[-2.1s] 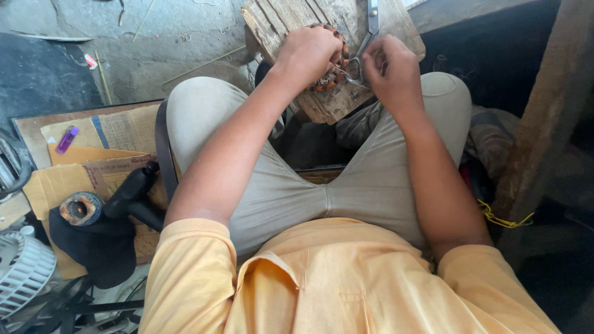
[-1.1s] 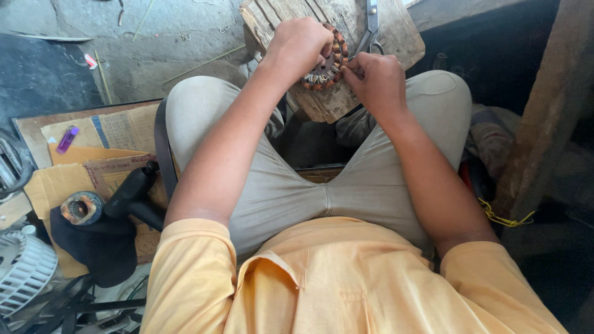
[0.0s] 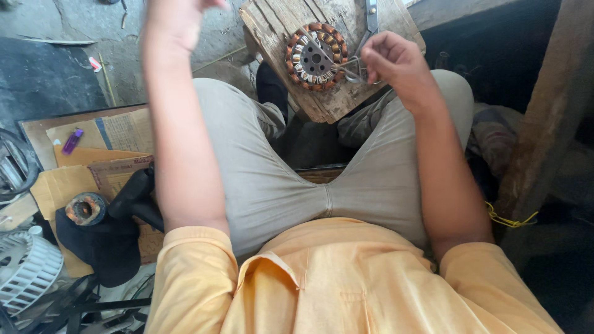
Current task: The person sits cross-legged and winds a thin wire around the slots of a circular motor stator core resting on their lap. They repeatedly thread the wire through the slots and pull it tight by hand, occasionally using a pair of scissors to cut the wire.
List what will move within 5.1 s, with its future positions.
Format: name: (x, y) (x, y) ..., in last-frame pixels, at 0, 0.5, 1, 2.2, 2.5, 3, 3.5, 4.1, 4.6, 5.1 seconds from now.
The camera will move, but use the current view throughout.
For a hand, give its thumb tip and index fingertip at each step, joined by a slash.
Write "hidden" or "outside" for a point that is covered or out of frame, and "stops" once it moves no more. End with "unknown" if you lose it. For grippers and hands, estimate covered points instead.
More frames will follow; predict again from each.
thin white string: (340, 66) (347, 70) (328, 64) (315, 60) (302, 13) (300, 13) (301, 11) (303, 8) (373, 40) (366, 48)
left hand: (254, 3)/(257, 16) (322, 45)/(318, 38) (306, 64)/(295, 63) (284, 4)/(278, 9) (325, 55)/(327, 55) (327, 55)/(331, 58) (324, 53)/(326, 54) (317, 49)/(317, 44) outside/(269, 6) (314, 27)/(306, 24)
right hand: (364, 51)/(364, 52) (359, 62)/(354, 49) (348, 71)/(356, 64) (338, 70)/(344, 69) (339, 69)/(343, 66) (339, 68)/(346, 63) (339, 67)/(346, 63) (340, 64)/(342, 57) (418, 36)/(406, 38) (420, 52)/(422, 47)

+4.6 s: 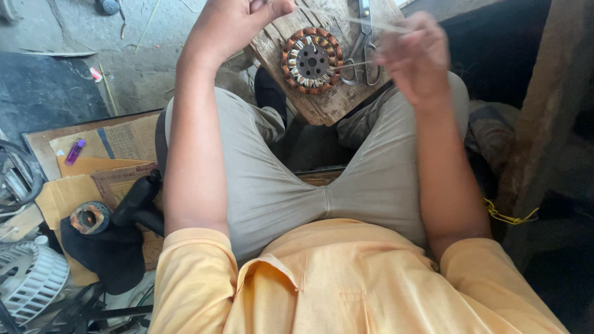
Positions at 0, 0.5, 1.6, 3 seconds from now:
thin white string: (366, 42) (361, 49) (353, 66) (344, 70)
left hand: (284, 5)/(262, 12) (308, 31)/(300, 28) (323, 70)/(323, 62) (326, 69)/(327, 64)
right hand: (411, 36)/(399, 39) (415, 51)/(417, 47) (368, 50)/(375, 47) (354, 72)/(362, 74)

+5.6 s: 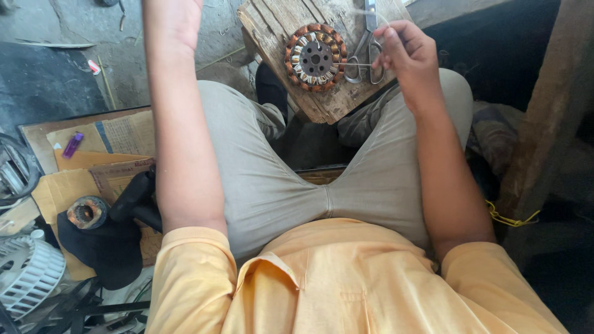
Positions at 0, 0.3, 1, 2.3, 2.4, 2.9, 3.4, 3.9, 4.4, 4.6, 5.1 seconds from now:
thin white string: (364, 63) (364, 49) (358, 61) (349, 56) (347, 56) (353, 58) (352, 59) (339, 71) (343, 73) (343, 72) (330, 60)
right hand: (386, 32)/(374, 38) (398, 49)/(403, 48) (367, 38)/(363, 30) (358, 53)/(370, 53) (357, 52)/(368, 52) (364, 43)/(373, 42) (356, 56)/(367, 55) (349, 63)/(360, 64) (338, 69)/(349, 74) (335, 67)/(346, 70) (367, 53)/(367, 47)

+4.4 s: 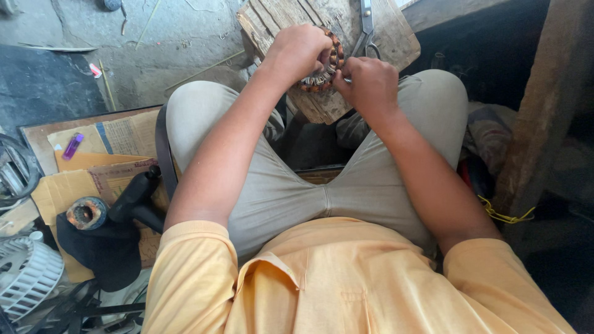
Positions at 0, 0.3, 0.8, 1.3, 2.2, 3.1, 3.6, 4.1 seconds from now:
thin white string: (342, 76) (341, 75) (329, 63) (315, 52) (331, 64) (331, 64) (327, 66) (319, 61)
right hand: (336, 72)/(347, 77) (334, 70)/(344, 73) (365, 56)/(364, 51) (334, 70)/(337, 62) stops

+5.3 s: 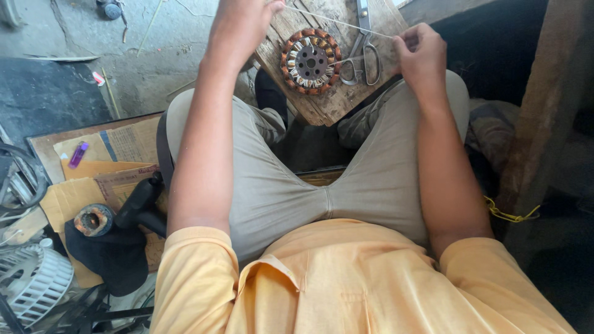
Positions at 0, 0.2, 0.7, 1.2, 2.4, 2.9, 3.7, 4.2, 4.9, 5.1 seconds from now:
thin white string: (345, 24) (365, 34) (360, 49) (362, 62) (347, 61) stops
right hand: (391, 38)/(397, 40) (405, 51)/(413, 50) (393, 36)/(394, 15) (369, 32)/(372, 22) (359, 60)/(366, 62) (359, 56)/(372, 68) (354, 64)/(360, 60) (358, 59)/(362, 56) (352, 68)/(362, 66) (351, 71)/(365, 76)

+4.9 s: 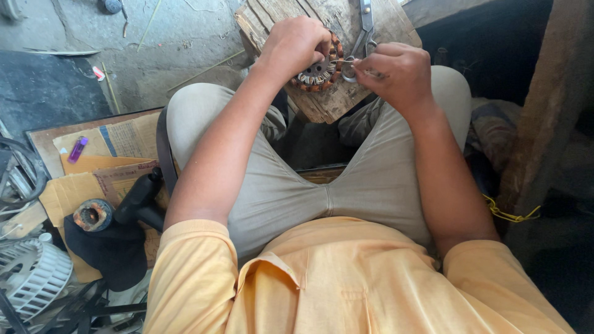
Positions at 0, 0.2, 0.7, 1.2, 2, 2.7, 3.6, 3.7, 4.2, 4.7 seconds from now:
thin white string: (347, 61) (347, 62) (346, 62) (345, 61) (281, 46) (215, 74) (381, 48) (383, 46) (350, 61) (358, 66)
left hand: (320, 59)/(323, 51) (319, 59)/(322, 51) (318, 59)/(323, 53) (322, 66)/(321, 54) (123, 17)/(134, 26) outside/(5, 126) (325, 14)/(317, 20) (326, 15)/(319, 21) (342, 18)/(340, 23) (333, 31)/(325, 37)
right hand: (354, 69)/(363, 67) (353, 72)/(366, 76) (348, 78)/(359, 79) (356, 57)/(359, 53) (359, 65)/(353, 49) (340, 66)/(341, 59) (427, 27)/(430, 22) (423, 31)/(426, 27) (355, 40)/(359, 26) (372, 45)/(378, 45)

